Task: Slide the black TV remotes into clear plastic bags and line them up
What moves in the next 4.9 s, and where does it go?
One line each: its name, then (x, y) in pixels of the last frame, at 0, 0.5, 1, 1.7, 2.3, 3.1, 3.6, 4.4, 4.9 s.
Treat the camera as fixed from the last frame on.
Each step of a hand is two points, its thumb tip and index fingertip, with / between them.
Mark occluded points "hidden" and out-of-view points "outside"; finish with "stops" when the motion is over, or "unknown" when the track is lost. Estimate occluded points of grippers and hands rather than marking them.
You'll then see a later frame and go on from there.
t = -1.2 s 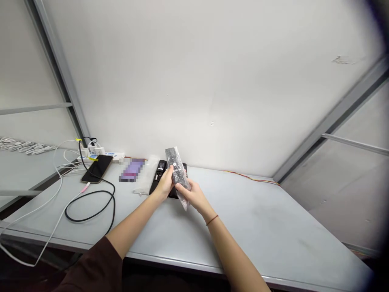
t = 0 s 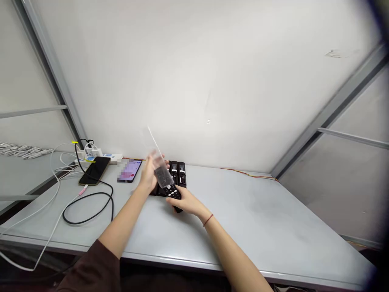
black TV remote: (169, 190) (195, 173) (193, 175) (191, 177) (179, 176) (181, 172) (180, 168) (198, 189) (198, 187)
clear plastic bag: (157, 158) hidden hidden (146, 175) stops
black battery cover: hidden hidden hidden hidden hidden (185, 186) (185, 181) (211, 189) (210, 193)
right hand: (168, 198)/(169, 194) (197, 184)/(199, 185) (195, 185)/(197, 187) (192, 187)/(195, 189) (184, 175)/(176, 184) (182, 175)/(180, 183) (181, 177)/(182, 184) (208, 188)/(209, 186) (207, 189)/(209, 191)

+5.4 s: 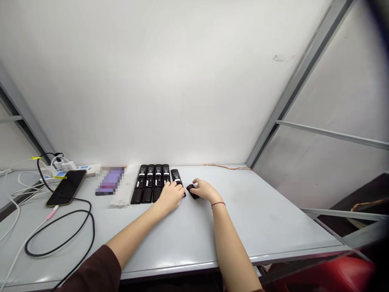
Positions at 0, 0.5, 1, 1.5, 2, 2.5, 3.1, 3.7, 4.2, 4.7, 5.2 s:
black battery cover: (193, 191) (184, 192) (176, 194) (176, 192) (175, 192) (175, 192) (175, 192) (175, 192) (175, 194) (178, 194) (193, 196)
left hand: (184, 194)/(182, 194) (178, 186)/(177, 185) (167, 200)/(169, 194) (172, 209)/(168, 208) (167, 215)/(162, 221) (165, 213)/(163, 219) (165, 213)/(163, 219) (165, 213)/(163, 219) (167, 212)/(162, 219) (171, 191)/(169, 198) (184, 181)/(180, 180)
right hand: (192, 190)/(191, 184) (186, 201)/(183, 190) (182, 203)/(177, 193) (180, 204)/(181, 197) (171, 219)/(171, 222) (170, 217)/(171, 219) (171, 216)/(171, 218) (171, 216)/(170, 218) (175, 205)/(175, 201) (177, 206)/(179, 192) (192, 205)/(194, 200)

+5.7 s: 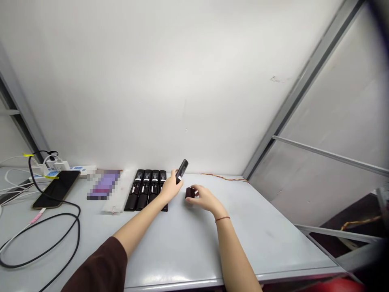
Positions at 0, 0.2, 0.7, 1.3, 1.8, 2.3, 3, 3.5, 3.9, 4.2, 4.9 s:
black TV remote: (179, 176) (159, 178) (149, 183) (155, 185) (155, 190) (168, 183) (163, 183) (161, 196) (170, 197) (168, 199) (160, 208)
clear plastic bag: (119, 192) (119, 192) (119, 192) (119, 192) (119, 192) (119, 192) (119, 192) (119, 192) (123, 189) (124, 188) (127, 175)
black battery cover: (190, 193) (172, 189) (153, 197) (155, 199) hidden hidden hidden hidden hidden hidden hidden
left hand: (183, 181)/(180, 173) (158, 172)/(163, 175) (146, 177)/(160, 180) (153, 180)/(158, 181) (145, 175)/(144, 173) (158, 184)/(153, 177) (156, 183)/(159, 181) (156, 182)/(161, 189) (127, 182)/(122, 182) (123, 186)/(121, 183) (123, 170)/(123, 170)
right hand: (187, 199)/(189, 190) (172, 196)/(172, 184) (154, 207)/(150, 191) (158, 208)/(156, 186) (162, 193)/(161, 185) (183, 179)/(176, 179) (174, 188)/(175, 187) (159, 207)/(160, 196) (164, 196)/(169, 196) (162, 199)/(167, 197) (156, 211)/(157, 206)

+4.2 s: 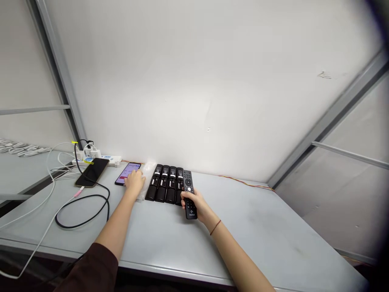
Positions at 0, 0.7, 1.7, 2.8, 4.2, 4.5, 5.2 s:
black TV remote: (189, 194) (181, 201) (180, 198) (166, 189) (169, 178) (174, 182) (181, 177)
clear plastic bag: (145, 179) (151, 167) (172, 179) (167, 191) (170, 180) (174, 182) (182, 177)
left hand: (144, 177)/(142, 175) (146, 162)/(146, 162) (174, 177)/(174, 174) (156, 172)/(166, 172) (171, 173)/(171, 164) (176, 177)/(175, 168) (183, 186)/(183, 186)
right hand: (182, 193)/(186, 192) (176, 204)/(176, 199) (182, 186)/(178, 185) (172, 203)/(168, 193) (174, 209)/(167, 205) unknown

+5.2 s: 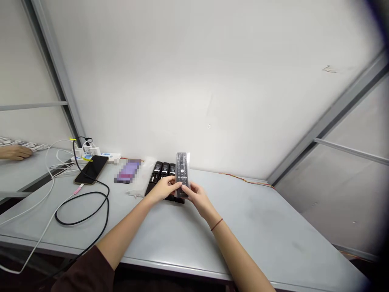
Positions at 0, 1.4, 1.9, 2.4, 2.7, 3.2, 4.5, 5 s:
black TV remote: (181, 174) (209, 181) (216, 182) (217, 181) (219, 180) (217, 179) (218, 182) (218, 182)
clear plastic bag: (182, 174) (209, 181) (216, 182) (217, 181) (219, 180) (217, 179) (219, 183) (219, 183)
black TV remote: (181, 177) (181, 177) (181, 177) (181, 177) (181, 177) (181, 177) (185, 173) (173, 173)
black battery cover: (180, 200) (180, 200) (180, 200) (180, 200) (180, 200) (180, 200) (199, 195) (174, 189)
left hand: (184, 183)/(184, 183) (178, 185)/(181, 186) (178, 184)/(181, 185) (178, 184)/(181, 186) (178, 184)/(181, 186) (176, 183)/(180, 185) (188, 178)/(185, 170) (169, 166)/(175, 167)
right hand: (184, 185)/(178, 183) (208, 187)/(210, 182) (214, 186)/(216, 184) (218, 185)/(219, 183) (218, 185)/(220, 183) (208, 183)/(213, 177) (194, 200)/(194, 191) (173, 198)/(171, 182)

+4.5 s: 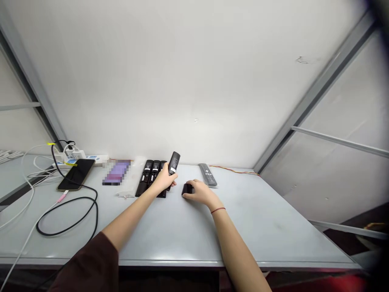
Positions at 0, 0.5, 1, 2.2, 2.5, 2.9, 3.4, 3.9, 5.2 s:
black TV remote: (172, 170) (160, 171) (164, 172) (165, 173) (172, 175) (177, 173) (177, 175) (170, 177) (176, 187)
black battery cover: (187, 190) (162, 187) (163, 186) hidden hidden hidden hidden hidden hidden
clear plastic bag: hidden hidden hidden hidden hidden hidden hidden (130, 179) (134, 169)
left hand: (178, 174)/(174, 167) (158, 165)/(164, 164) (160, 165)/(166, 164) (163, 169)/(161, 164) (159, 167)/(157, 166) (172, 176)/(168, 172) (175, 181)/(174, 170) (166, 172)/(168, 168) (135, 168)/(134, 165)
right hand: (185, 195)/(185, 186) (163, 196)/(160, 180) (163, 195)/(165, 175) (172, 184)/(173, 171) (183, 177)/(179, 171) (193, 169)/(186, 170) (191, 171)/(189, 173) (174, 188)/(175, 181) (170, 186)/(174, 187)

